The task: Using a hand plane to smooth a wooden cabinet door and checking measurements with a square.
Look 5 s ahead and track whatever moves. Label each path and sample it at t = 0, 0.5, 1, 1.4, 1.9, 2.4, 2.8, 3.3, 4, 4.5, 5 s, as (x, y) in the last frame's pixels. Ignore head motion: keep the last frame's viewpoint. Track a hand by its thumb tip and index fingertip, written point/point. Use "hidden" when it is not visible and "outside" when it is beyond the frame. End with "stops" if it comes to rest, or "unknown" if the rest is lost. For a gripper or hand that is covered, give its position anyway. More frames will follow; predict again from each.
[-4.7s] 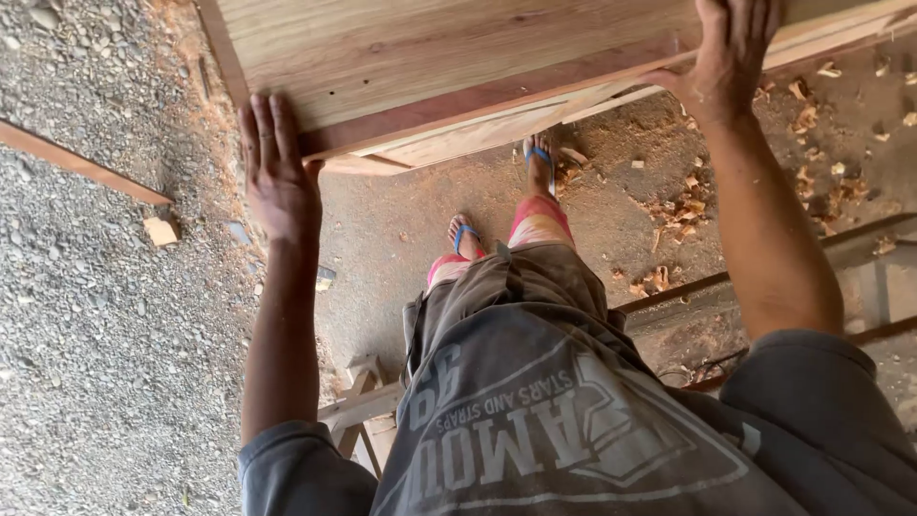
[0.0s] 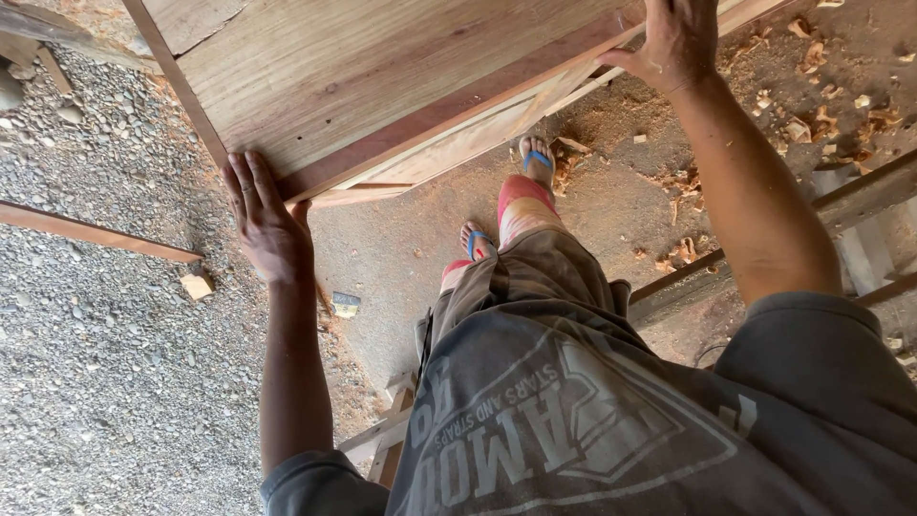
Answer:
large wooden cabinet: (415, 79) (414, 81) (450, 84) (458, 81) (450, 79) (447, 77) (459, 64) (472, 9) outside outside (513, 4)
left hand: (310, 205)/(247, 152) (310, 205)/(246, 155) (299, 198)/(250, 148) (309, 199)/(254, 149) (310, 203)/(248, 152) (310, 198)/(249, 152) (312, 190)/(250, 148) (372, 154)/(295, 119) (373, 58)/(344, 55) (352, 137)/(319, 141) (408, 150)/(380, 155)

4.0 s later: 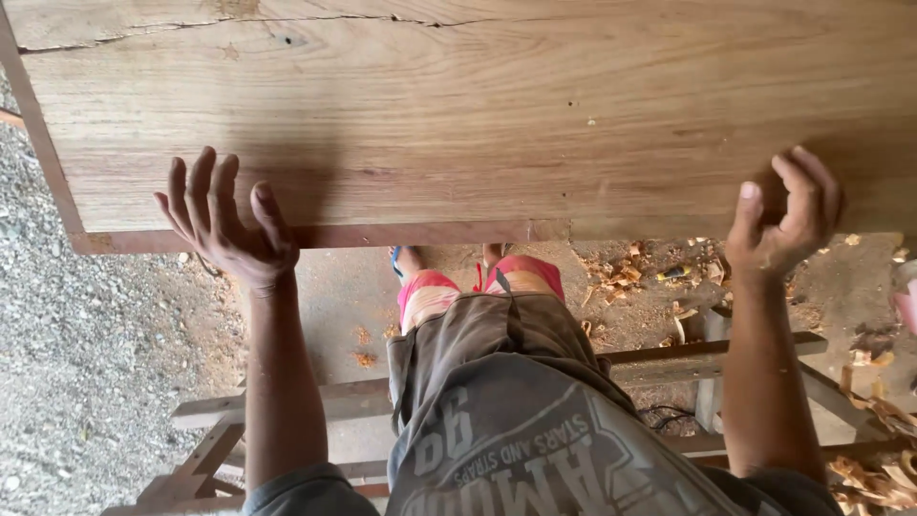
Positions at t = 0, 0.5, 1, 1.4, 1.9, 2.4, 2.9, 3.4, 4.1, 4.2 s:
large wooden cabinet: (473, 115) (465, 125) (460, 140) (423, 121) (401, 99) (415, 83) (475, 42) (470, 35) (458, 104) (456, 103)
left hand: (256, 184)/(231, 156) (214, 241)/(179, 224) (308, 225)/(281, 211) (301, 226)/(259, 212) (280, 224)/(249, 212) (285, 228)/(270, 210) (272, 260)/(267, 242) (271, 233)/(269, 236) (217, 251)/(259, 229) (224, 240)/(266, 221)
right hand: (752, 185)/(776, 161) (765, 180)/(783, 159) (486, 265)/(481, 246) (455, 221)/(464, 219) (454, 220)/(466, 230) (457, 220)/(467, 231) (445, 223)/(450, 215) (451, 224)/(458, 222) (488, 240)/(469, 234) (492, 234)/(467, 227)

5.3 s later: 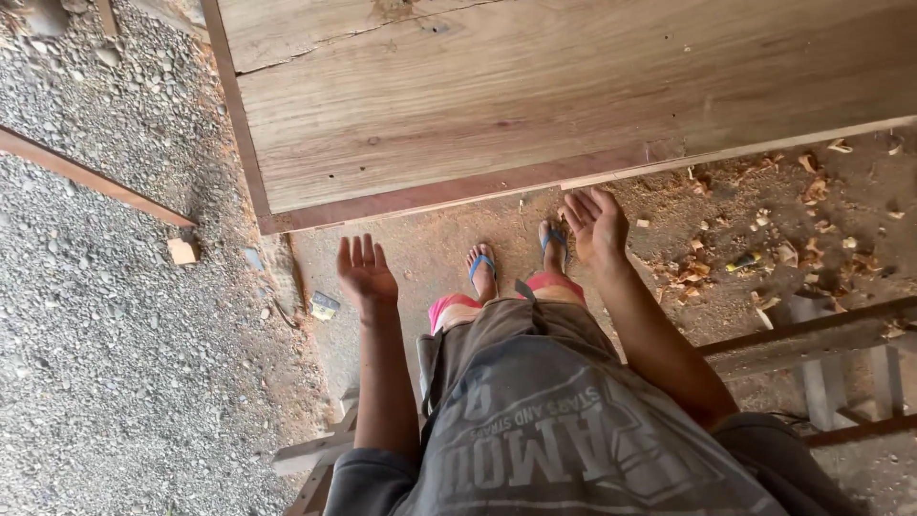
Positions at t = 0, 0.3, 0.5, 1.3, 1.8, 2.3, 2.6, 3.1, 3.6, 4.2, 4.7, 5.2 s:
large wooden cabinet: (545, 86) (540, 91) (537, 94) (547, 103) (522, 121) (539, 99) (519, 92) (546, 76) (557, 77) (559, 85) (552, 103) (508, 139)
left hand: (338, 247)/(342, 235) (319, 242)/(343, 218) (333, 241)/(348, 220) (380, 230)/(386, 210) (372, 221)/(383, 206) (356, 230)/(374, 238) (353, 238)/(371, 225) (362, 241)/(370, 226) (372, 234)/(368, 218) (358, 236)/(360, 224) (367, 231)/(370, 221) (381, 243)/(379, 227)
right hand: (596, 188)/(582, 187) (582, 183)/(569, 180) (580, 180)/(570, 179) (576, 190)/(567, 181) (610, 173)/(575, 176) (610, 213)/(586, 224) (621, 274)/(612, 284) (611, 233)/(608, 247) (620, 233)/(616, 244) (601, 210)/(590, 215) (585, 184)/(569, 183) (561, 204)/(566, 189)

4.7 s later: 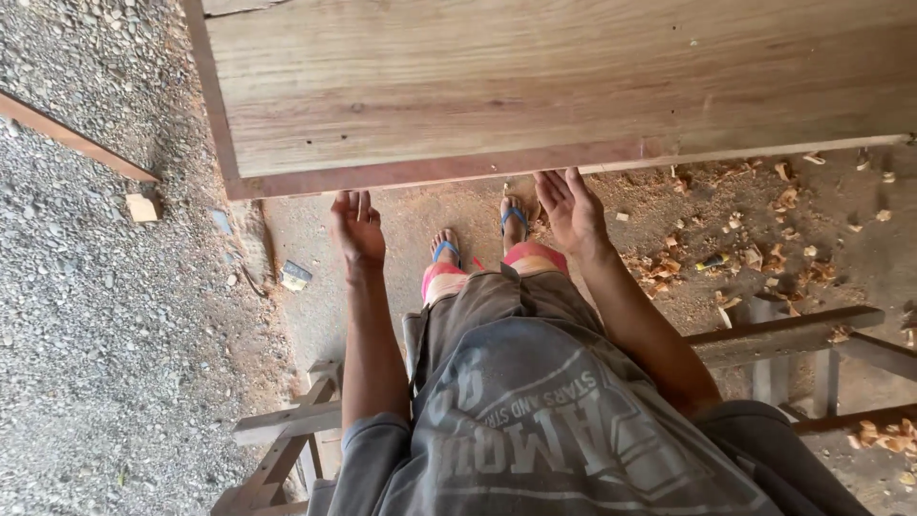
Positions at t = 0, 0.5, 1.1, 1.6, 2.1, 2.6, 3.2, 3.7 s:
large wooden cabinet: (545, 79) (495, 113) stops
left hand: (340, 199)/(345, 189) (355, 213)/(354, 197) (403, 280)/(398, 271) (413, 291)/(405, 280) (468, 322)/(462, 307) (482, 327)/(476, 311) (488, 337)/(483, 321) (479, 319)/(473, 310)
right hand: (571, 169)/(554, 167) (544, 188)/(550, 173) (557, 322)/(568, 316) (538, 369)/(546, 363) (546, 402)/(555, 395) (566, 429)/(575, 418) (561, 426)/(571, 415) (551, 426)/(560, 417)

